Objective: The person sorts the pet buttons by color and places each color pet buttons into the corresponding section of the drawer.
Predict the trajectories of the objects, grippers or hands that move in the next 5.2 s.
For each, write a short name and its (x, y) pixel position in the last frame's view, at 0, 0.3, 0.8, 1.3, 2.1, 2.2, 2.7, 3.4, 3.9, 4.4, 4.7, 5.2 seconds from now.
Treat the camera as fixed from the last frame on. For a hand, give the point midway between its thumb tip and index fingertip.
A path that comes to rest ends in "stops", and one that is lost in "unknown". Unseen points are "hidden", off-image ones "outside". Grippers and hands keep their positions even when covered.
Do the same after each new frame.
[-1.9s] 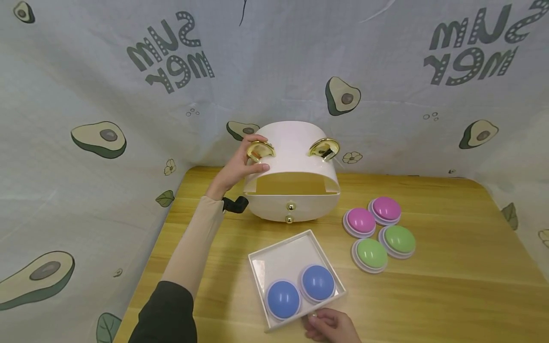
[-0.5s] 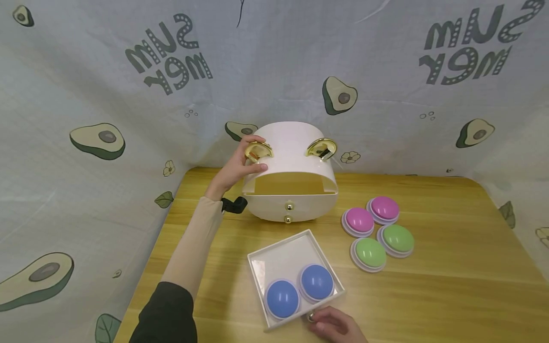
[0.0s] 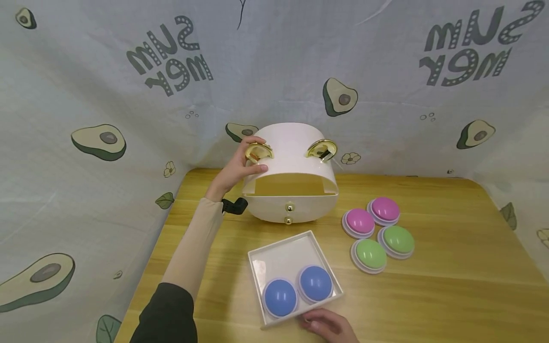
white arched-front drawer with two blue buttons: (294, 279) (293, 280) (293, 280) (293, 277) (295, 277) (295, 278) (297, 273) (307, 257) (310, 247) (309, 235) (308, 226) (302, 213)
right hand: (318, 325) (316, 327) (315, 326) (325, 322) (316, 317) (316, 317) (317, 308) (330, 296) (335, 289) (333, 273) (329, 263) (320, 250)

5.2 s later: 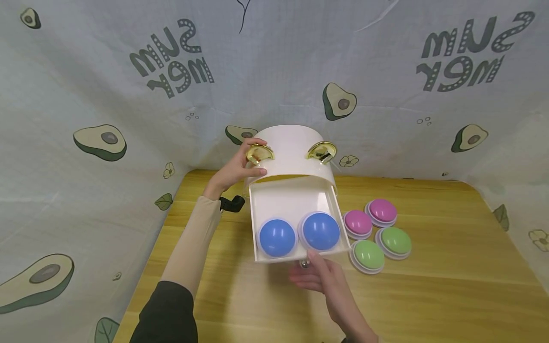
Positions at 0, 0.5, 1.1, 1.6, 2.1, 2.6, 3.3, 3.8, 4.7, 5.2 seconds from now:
white arched-front drawer with two blue buttons: (298, 221) (296, 216) (293, 212) (292, 207) (291, 201) (291, 193) stops
right hand: (314, 260) (311, 255) (305, 244) (301, 230) (301, 213) (304, 197) (303, 190) (308, 199) (303, 213) (299, 209)

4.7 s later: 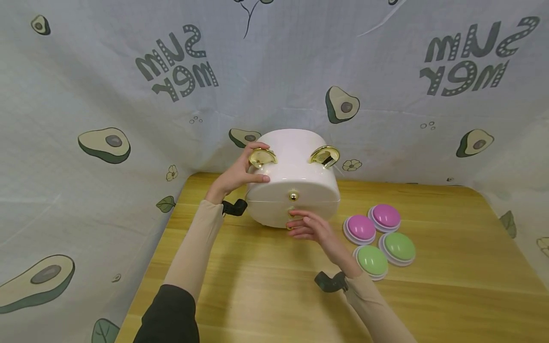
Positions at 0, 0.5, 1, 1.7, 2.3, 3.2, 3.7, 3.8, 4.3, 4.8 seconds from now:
white rectangular drawer with gold knob: (287, 210) (289, 210) (291, 211) (291, 213) (291, 221) (305, 248) (304, 247) stops
right hand: (306, 217) (302, 213) (302, 212) (301, 221) (303, 238) (317, 277) (318, 281) (318, 280) (320, 282) (367, 269)

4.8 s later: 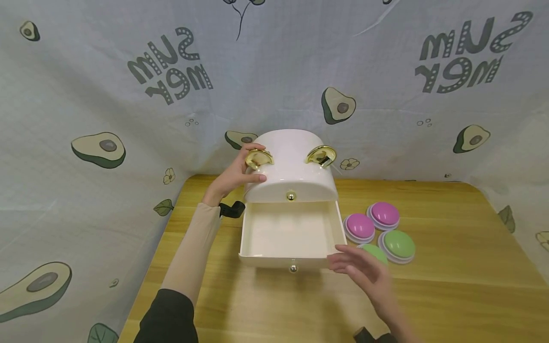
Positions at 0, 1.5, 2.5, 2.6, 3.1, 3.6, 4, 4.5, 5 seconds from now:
green pet button: (373, 254) (370, 260) (370, 260) (370, 260) (375, 253) (382, 237) (366, 228) (317, 221) (279, 224)
right hand: (354, 259) (388, 258) (385, 260) (386, 260) (391, 251) (399, 239) (383, 229) (331, 222) (292, 223)

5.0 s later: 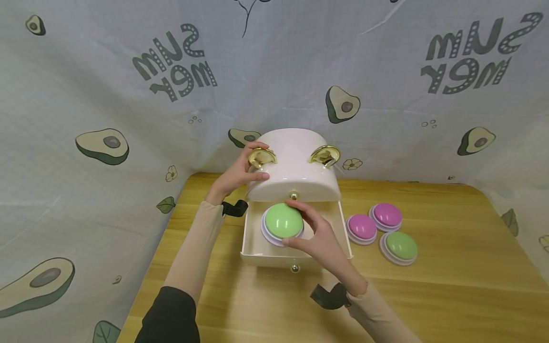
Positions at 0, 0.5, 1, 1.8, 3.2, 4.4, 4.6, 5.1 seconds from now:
green pet button: (282, 223) (272, 225) (267, 231) (271, 242) stops
right hand: (295, 222) (282, 224) (275, 229) (275, 230) (355, 210) (424, 224) (430, 228) (428, 236)

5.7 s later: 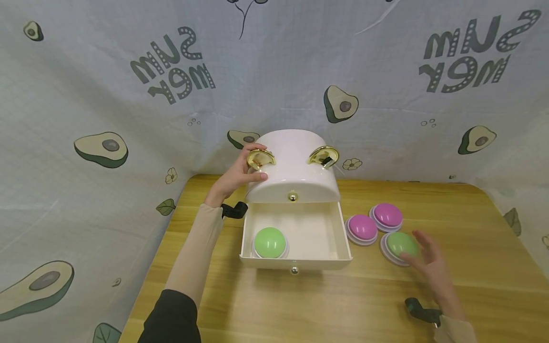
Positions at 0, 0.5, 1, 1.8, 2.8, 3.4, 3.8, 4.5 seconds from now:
green pet button: (400, 247) (400, 248) (400, 247) (407, 244) (411, 227) (391, 220) (368, 218) (335, 222)
right hand: (423, 243) (418, 245) (417, 246) (424, 243) (430, 228) (409, 219) (385, 217) (351, 219)

